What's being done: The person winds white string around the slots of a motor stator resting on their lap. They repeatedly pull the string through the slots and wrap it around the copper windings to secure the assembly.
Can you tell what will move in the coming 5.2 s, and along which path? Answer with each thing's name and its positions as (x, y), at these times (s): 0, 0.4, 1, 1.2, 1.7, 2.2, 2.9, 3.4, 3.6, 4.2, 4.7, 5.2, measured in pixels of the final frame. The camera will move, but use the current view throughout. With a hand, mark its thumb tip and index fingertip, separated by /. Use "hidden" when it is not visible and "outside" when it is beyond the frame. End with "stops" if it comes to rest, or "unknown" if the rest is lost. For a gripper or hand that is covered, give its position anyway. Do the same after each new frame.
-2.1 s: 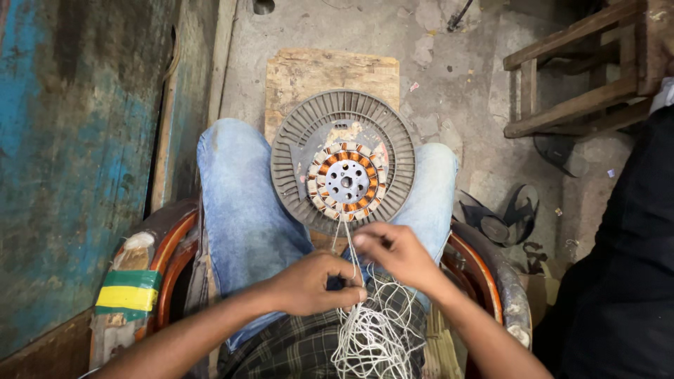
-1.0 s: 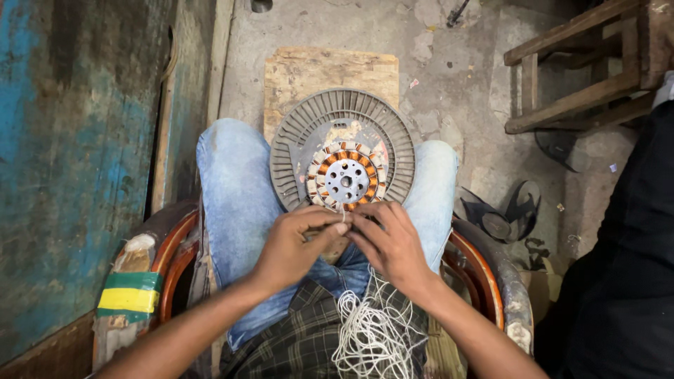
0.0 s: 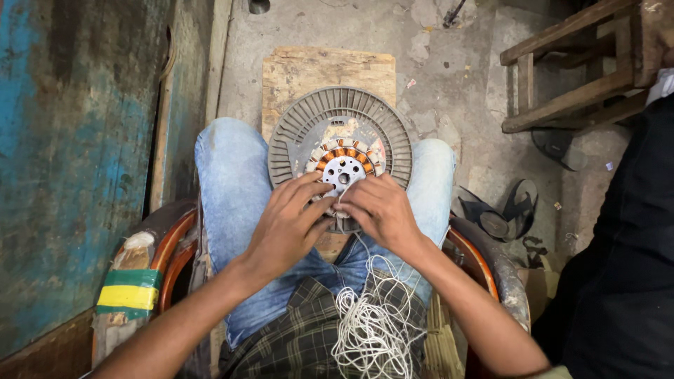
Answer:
white string: (372, 324) (370, 323) (371, 324) (371, 323) (370, 325) (355, 313) (369, 327) (366, 303) (358, 301) (351, 298) (366, 323) (366, 315)
left hand: (329, 224)/(331, 201) (323, 219)/(332, 200) (329, 217)/(337, 195) (330, 221)/(339, 196) (324, 223)/(337, 197) (324, 221)/(337, 197) (328, 222)/(338, 196) (329, 221)/(342, 197) (332, 222)/(343, 198) (328, 222)/(339, 199) (329, 224)/(335, 195) (340, 272)/(350, 250)
right hand: (339, 209)/(343, 202) (343, 197)/(348, 189) (343, 185)/(348, 180) (344, 212)/(357, 208) (347, 240)/(350, 242) outside/(406, 377) (330, 262)/(338, 257) (361, 232)/(358, 253) (366, 229)/(359, 250) (362, 230)/(354, 248) (322, 272)/(332, 274) (362, 289)/(362, 285)

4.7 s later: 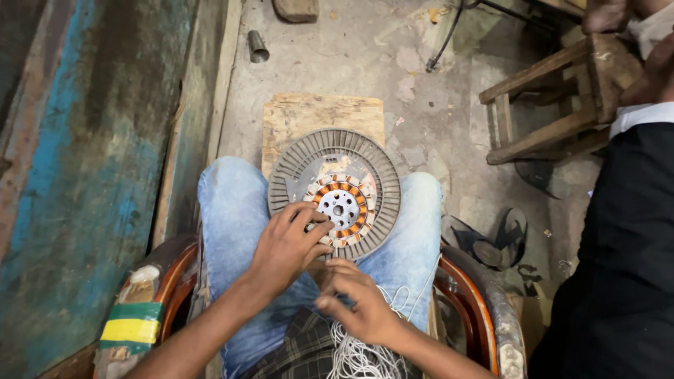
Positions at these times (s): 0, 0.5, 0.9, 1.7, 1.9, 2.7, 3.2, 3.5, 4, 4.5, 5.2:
left hand: (326, 253)/(331, 225) (337, 299)/(346, 278) (334, 294)/(336, 258) (327, 328)/(342, 268) (262, 233)/(277, 234) (245, 215)/(229, 193) (215, 200)/(208, 187) (329, 303)/(334, 285) (329, 309)/(331, 267) (298, 250)/(282, 216) (330, 307)/(327, 270)
right hand: (320, 300)/(330, 302) (358, 313)/(358, 310) (367, 275)/(363, 281) (345, 311)/(343, 305) (382, 264)/(375, 261) (384, 255)/(382, 246) (416, 226)/(419, 220) (345, 301)/(344, 292) (350, 299)/(347, 289) (378, 255)/(377, 249) (357, 287)/(352, 281)

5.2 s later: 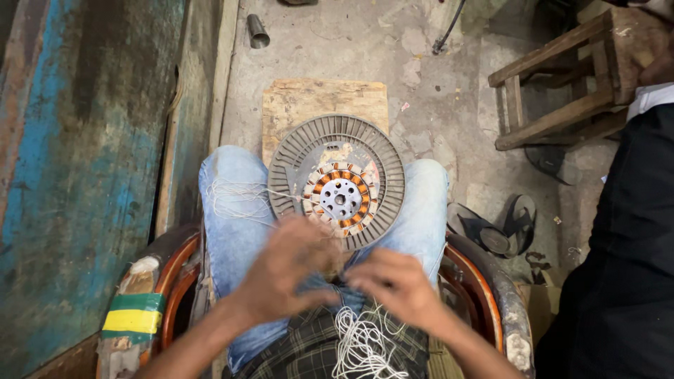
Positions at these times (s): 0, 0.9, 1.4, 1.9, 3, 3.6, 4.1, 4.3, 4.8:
white string: (362, 337) (359, 331) (357, 327) (314, 239) (257, 198) (258, 196) (250, 196) (233, 194) (245, 198)
left hand: (331, 299)/(328, 262) (280, 241)/(295, 240) (331, 313)/(340, 270) (257, 213)/(233, 180) (202, 187)/(192, 175) (228, 198)/(218, 182) (197, 182)/(203, 178) (301, 255)/(297, 223) (248, 207)/(231, 182)
right hand: (360, 279)/(354, 272) (372, 270)/(367, 274) (350, 303)/(347, 293) (414, 228)/(413, 225) (416, 219)/(419, 212) (401, 234)/(401, 226) (414, 222)/(415, 215) (364, 272)/(360, 265) (401, 235)/(401, 228)

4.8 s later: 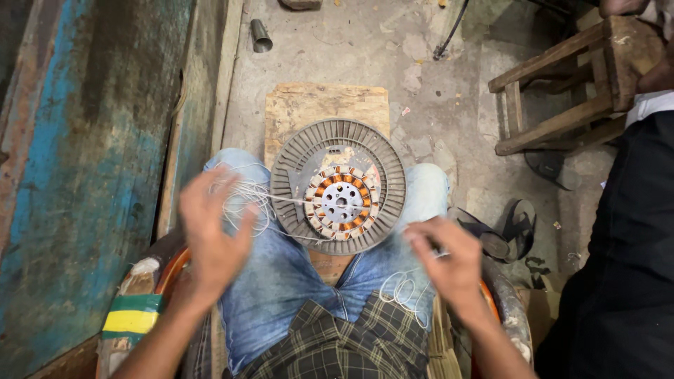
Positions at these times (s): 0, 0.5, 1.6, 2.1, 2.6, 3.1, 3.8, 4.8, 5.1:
white string: (251, 200) (251, 206) (241, 198) (245, 204) (244, 203) (232, 194) (244, 202) (238, 208) (239, 208)
left hand: (254, 209)/(238, 184) (248, 213)/(254, 206) (265, 229)/(278, 227) (331, 289)/(343, 271) (334, 315)/(346, 267) (301, 246)/(291, 209) (333, 299)/(338, 265) (296, 245)/(305, 247) (331, 318)/(329, 313)
right hand: (404, 239)/(404, 231) (415, 230)/(415, 223) (386, 255)/(382, 244) (354, 289)/(351, 279) (347, 297)/(346, 288) (369, 269)/(365, 262) (346, 295)/(345, 286) (390, 243)/(390, 233) (393, 233)/(392, 224)

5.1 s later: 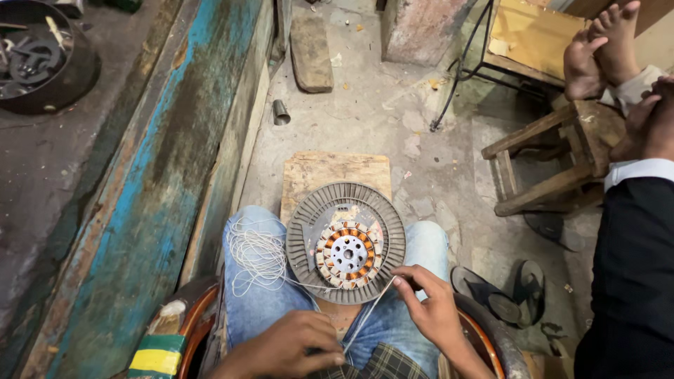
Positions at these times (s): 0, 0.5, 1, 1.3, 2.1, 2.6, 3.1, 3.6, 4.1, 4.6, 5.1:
left hand: (339, 363)/(336, 359) (339, 330)/(340, 313) (341, 327)/(344, 317) (341, 309)/(337, 304) (343, 279)/(337, 277) (343, 283)/(341, 282) (343, 282)/(340, 279) (327, 295)/(336, 284) (327, 285)/(336, 274) stops
right hand: (396, 282)/(394, 274) (382, 294)/(382, 275) (361, 322)/(362, 311) (366, 318)/(370, 310) (372, 277)/(377, 274) (366, 285)/(366, 271) (364, 287)/(367, 279) (372, 271)/(375, 267) (365, 272)/(365, 268) (359, 262)/(360, 259) (356, 263)/(356, 258)

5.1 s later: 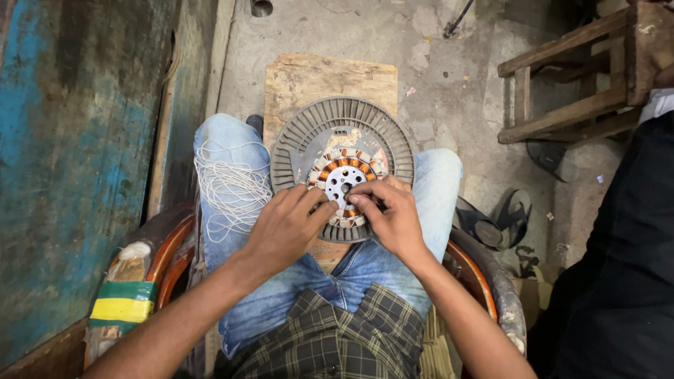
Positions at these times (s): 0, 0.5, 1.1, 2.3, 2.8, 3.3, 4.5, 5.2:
white string: (233, 192) (234, 193) (234, 194) (239, 199) stops
left hand: (323, 222)/(333, 209) (335, 227)/(337, 219) (333, 233)/(337, 218) (351, 328)/(350, 331) (343, 283)/(348, 293) (337, 260)/(339, 262) (372, 349)/(369, 340) (366, 339)/(361, 341)
right hand: (354, 199)/(353, 194) (351, 203)/(351, 192) (364, 210)/(359, 200) (368, 278)/(352, 258) (391, 254)/(379, 242) (613, 221)/(623, 206) (354, 261)/(349, 254) (363, 291)/(357, 278)

